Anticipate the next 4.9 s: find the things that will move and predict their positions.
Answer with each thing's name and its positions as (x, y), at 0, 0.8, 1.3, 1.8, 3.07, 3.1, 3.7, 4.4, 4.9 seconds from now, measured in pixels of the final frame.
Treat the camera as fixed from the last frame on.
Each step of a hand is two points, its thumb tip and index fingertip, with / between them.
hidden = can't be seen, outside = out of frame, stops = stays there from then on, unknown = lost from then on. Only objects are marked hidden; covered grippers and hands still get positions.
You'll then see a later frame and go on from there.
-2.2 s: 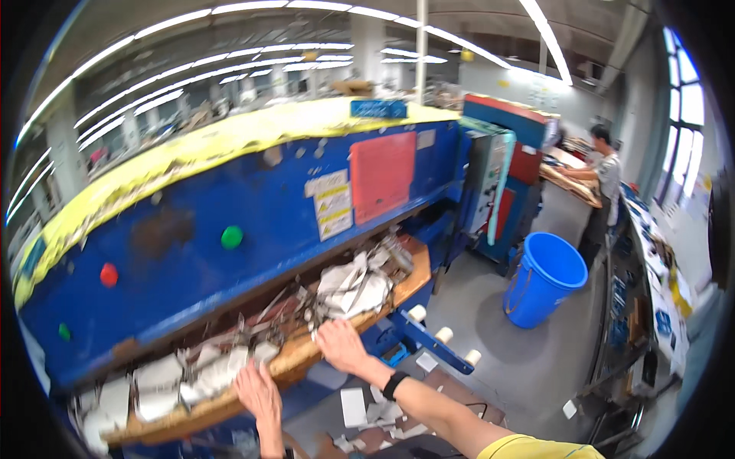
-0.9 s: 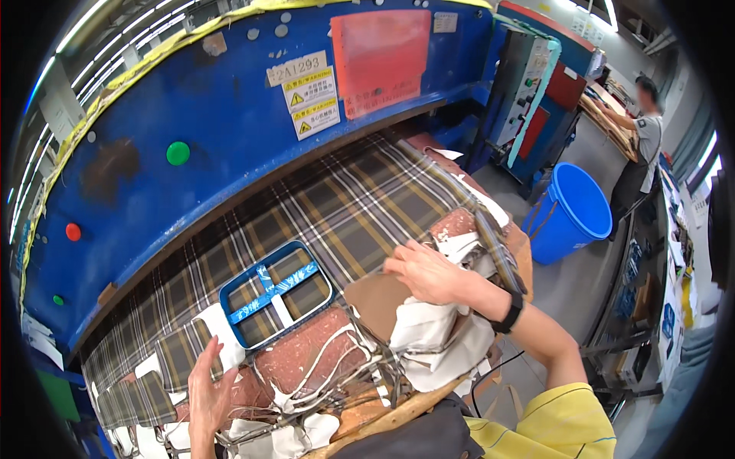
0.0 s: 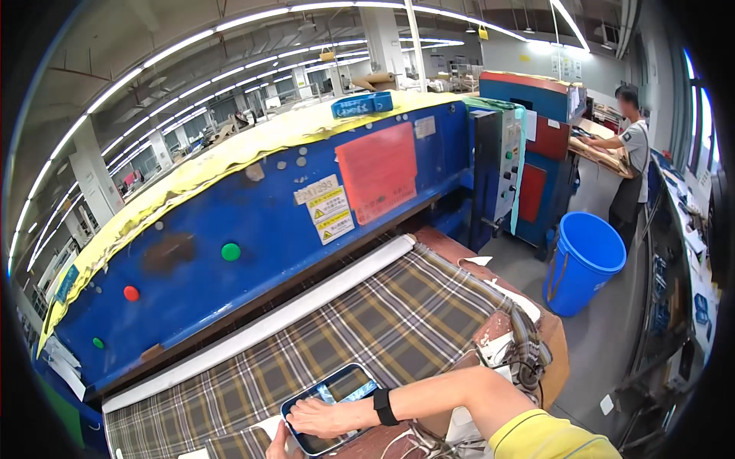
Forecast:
large blue rectangular cutting die: (333, 407) (324, 405) (425, 344) (421, 345) (414, 356) stops
rectangular plaid fabric cutout: (339, 411) (335, 422) (318, 425) stops
left hand: (297, 445)/(285, 422) (310, 433)/(279, 414) (353, 418)/(322, 385) (406, 407)/(358, 376) (402, 416)/(380, 388) (402, 417)/(380, 389) (402, 424)/(382, 391) (410, 422)/(385, 390) (406, 423)/(377, 393)
right hand: (308, 426)/(294, 420) (309, 414)/(295, 402) (403, 361)/(393, 356) (461, 324)/(454, 307) (470, 362)/(472, 347) (471, 362)/(472, 347) (473, 367)/(469, 346) (473, 360)/(459, 316) (472, 367)/(457, 319)

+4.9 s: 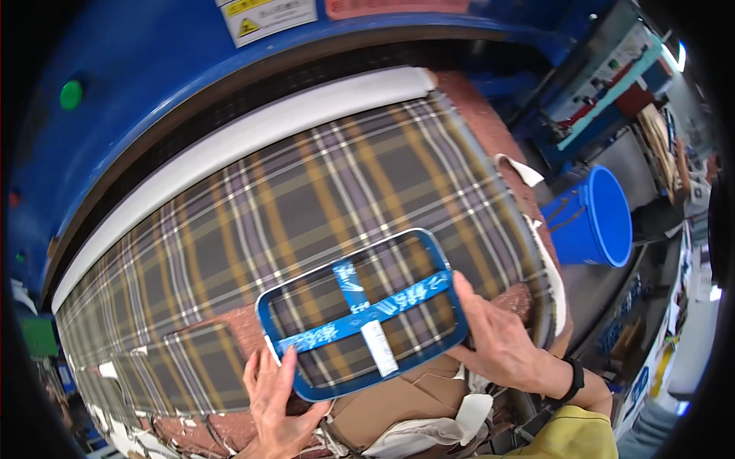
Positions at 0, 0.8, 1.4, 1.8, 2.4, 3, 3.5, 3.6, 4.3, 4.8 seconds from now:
large blue rectangular cutting die: (362, 313) (360, 319) (357, 325) (319, 262) (297, 205) stops
wooden sliding board with red cutting mat: (235, 427) (235, 427) (247, 358) (213, 362) (197, 332) (144, 343) (157, 372) (157, 372) (157, 372) (164, 376)
left hand: (325, 395)/(290, 348) (328, 395)/(296, 348) (322, 375)/(284, 341) (297, 328)/(254, 277) (195, 382)/(178, 366) (83, 370)/(73, 351) unknown
right hand: (448, 348)/(465, 271) (454, 342)/(470, 269) (420, 336)/(442, 267) (386, 277)/(402, 202) (332, 409)/(328, 385) (274, 411)/(287, 373) (61, 272)/(119, 284) (117, 337)/(183, 343) (265, 366)/(297, 367) (266, 357)/(283, 347)

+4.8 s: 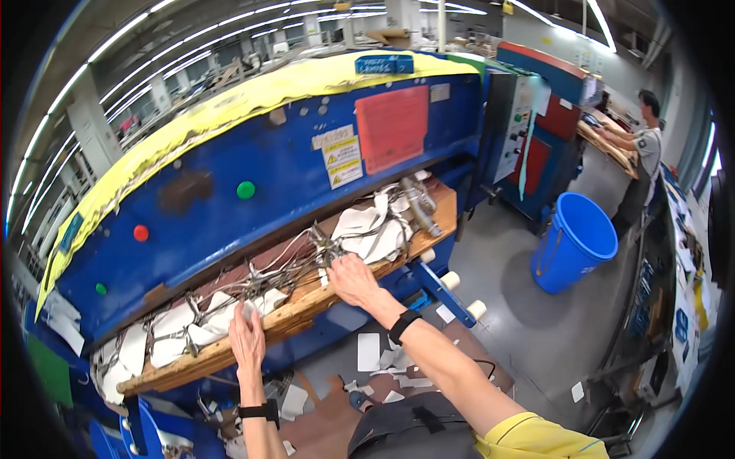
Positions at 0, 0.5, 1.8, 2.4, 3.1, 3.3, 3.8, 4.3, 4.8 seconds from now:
large blue rectangular cutting die: (344, 208) (344, 208) (361, 187) (259, 81) (273, 84) stops
small blue square cutting die: (384, 64) (384, 64) (384, 64) (384, 64) (384, 64) (384, 64) (384, 64) (371, 66) (372, 98)
wooden sliding board with red cutting mat: (276, 275) (288, 287) (308, 273) stops
large plaid fabric sheet: (261, 240) (261, 240) (261, 240) (261, 240) (307, 219) (310, 223) (297, 228) (303, 222) (303, 222)
rectangular plaid fabric cutout: hidden (344, 220) (353, 234) (326, 225) (317, 236) stops
left hand: (254, 316)/(242, 305) (271, 339)/(256, 323) (344, 251)/(333, 243) (304, 248)/(290, 229) (308, 237)/(299, 212) (362, 229)/(356, 211) (382, 230)/(370, 212) (402, 229)/(388, 209) (388, 230)/(367, 205)
right hand: (330, 272)/(337, 272) (369, 301)/(374, 302) (346, 185)/(361, 186) (261, 102)/(256, 92) (416, 198)/(414, 198) (421, 213)/(418, 210) (413, 211)/(407, 207) (370, 69)/(373, 57) (384, 108)/(388, 100)

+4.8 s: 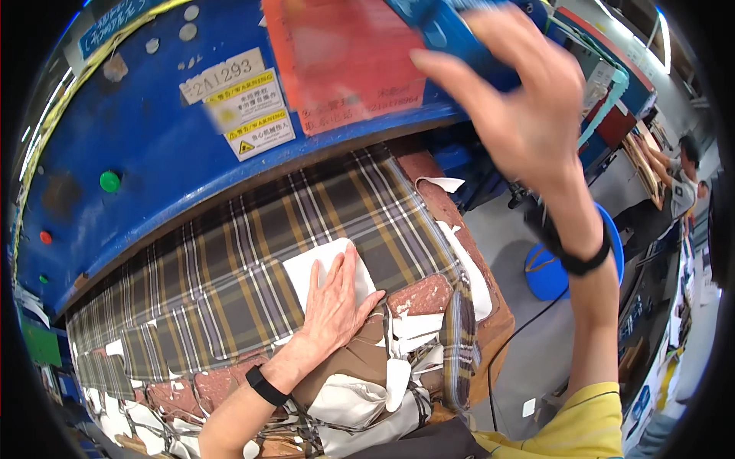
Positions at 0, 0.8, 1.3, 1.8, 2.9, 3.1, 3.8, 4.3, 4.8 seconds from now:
small blue square cutting die: (459, 29) (389, 239) (401, 240) (397, 243) (394, 250) (392, 253) (394, 247) (393, 250) (391, 254)
left hand: (377, 296)/(347, 245) (364, 293)/(335, 244) (383, 299)/(337, 246) (387, 297)/(339, 245) (382, 307)/(369, 258) (381, 314)/(369, 263) (380, 323)/(372, 266) (378, 323)/(370, 266) (378, 328)/(366, 271)
right hand: (438, 61)/(458, 41) (404, 256)/(410, 243) (439, 238)/(441, 233) (437, 241)/(439, 236) (434, 284)/(437, 237) (436, 284)/(436, 238) (452, 275)/(438, 235) (446, 275)/(437, 233) (447, 279)/(436, 234)

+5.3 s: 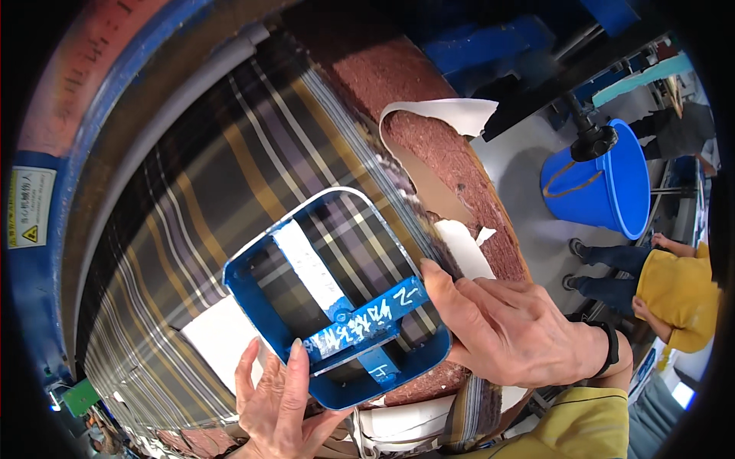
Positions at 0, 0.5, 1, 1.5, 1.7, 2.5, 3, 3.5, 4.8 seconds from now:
wooden sliding board with red cutting mat: (201, 441) (201, 441) (201, 441) (201, 441) (201, 441) (201, 441) (201, 441) (206, 453) outside
left hand: (343, 397)/(295, 344) (345, 402)/(297, 345) (348, 401)/(300, 345) (346, 397)/(300, 344) (346, 396)/(298, 345) (346, 398)/(298, 343) (360, 396)/(300, 334) (341, 350)/(292, 301) unknown
right hand: (456, 326)/(431, 263) (457, 324)/(433, 257) (458, 322)/(433, 262) (456, 327)/(431, 265) (453, 329)/(430, 265) (450, 321)/(431, 262) (453, 332)/(435, 251) (494, 408)/(550, 358) unknown

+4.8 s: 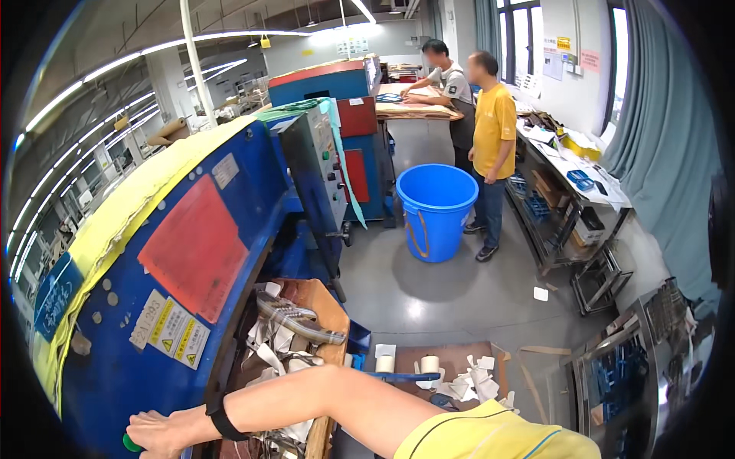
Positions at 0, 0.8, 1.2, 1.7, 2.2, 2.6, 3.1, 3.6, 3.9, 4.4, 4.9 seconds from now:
small blue square cutting die: hidden hidden hidden hidden (253, 330) (282, 334) (303, 330) (308, 309) (307, 308) (317, 293) (324, 272)
wooden sliding board with red cutting mat: (270, 384) (270, 384) (244, 440) outside outside outside stops
small plaid fabric cutout: hidden hidden hidden hidden hidden (287, 336) (305, 349) (297, 319) (296, 319) (307, 335) (322, 345)
right hand: (147, 451)/(153, 442) (243, 454)/(245, 442) (296, 442)/(302, 435) (293, 436)/(292, 430) (359, 419)/(353, 414) (290, 350)/(294, 340) (305, 334)/(311, 332) (299, 303)/(313, 304) (298, 300)/(311, 303) (317, 279)/(325, 289) (324, 259)/(335, 267)

